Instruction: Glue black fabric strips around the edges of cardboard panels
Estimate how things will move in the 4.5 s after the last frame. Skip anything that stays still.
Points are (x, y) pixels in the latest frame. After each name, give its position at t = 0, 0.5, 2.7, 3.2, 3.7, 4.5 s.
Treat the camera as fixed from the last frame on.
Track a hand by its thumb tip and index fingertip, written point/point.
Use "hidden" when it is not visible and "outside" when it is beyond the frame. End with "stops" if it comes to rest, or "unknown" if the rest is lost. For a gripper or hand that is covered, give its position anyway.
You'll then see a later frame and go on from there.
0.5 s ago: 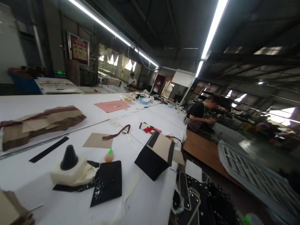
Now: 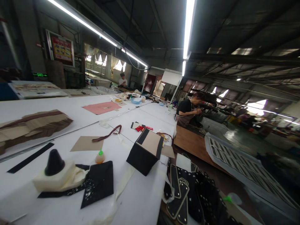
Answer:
yellow-handled glue brush: hidden (77, 209) hidden outside outside outside

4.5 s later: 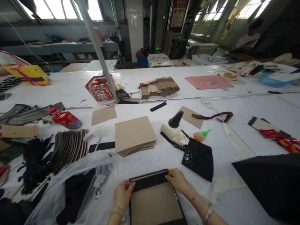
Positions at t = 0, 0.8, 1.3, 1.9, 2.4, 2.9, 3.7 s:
yellow-handled glue brush: (171, 173) (169, 172) (166, 175) (172, 180) (178, 184) (203, 220) (192, 224)
left hand: (133, 181)/(132, 189) (133, 179)/(131, 188) (136, 182)/(137, 173) (132, 188)/(130, 177) (133, 204)/(128, 195) (133, 211)/(127, 202) (167, 200)/(167, 183)
right hand: (168, 177)/(171, 180) (167, 175)/(167, 178) (167, 173)/(163, 168) (170, 174)/(167, 168) (176, 185)/(177, 195) (179, 191)/(181, 197) outside/(191, 224)

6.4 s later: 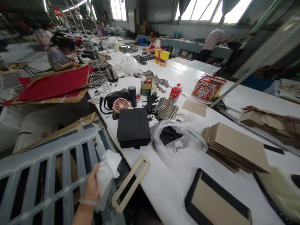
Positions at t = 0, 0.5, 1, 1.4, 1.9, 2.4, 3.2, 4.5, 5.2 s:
white wiping cloth: hidden (193, 202) outside outside outside outside outside outside outside

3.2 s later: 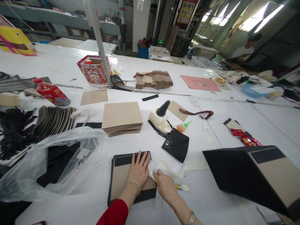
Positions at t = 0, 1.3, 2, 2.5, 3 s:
yellow-handled glue brush: (175, 186) (160, 181) (178, 200) (173, 196) (173, 199)
white wiping cloth: (155, 170) (150, 185) (166, 184) (167, 209) (156, 185)
right hand: (160, 179)/(154, 179) (159, 182)/(153, 176) (165, 181)/(164, 183) (168, 200)/(168, 204) (159, 182)/(158, 184)

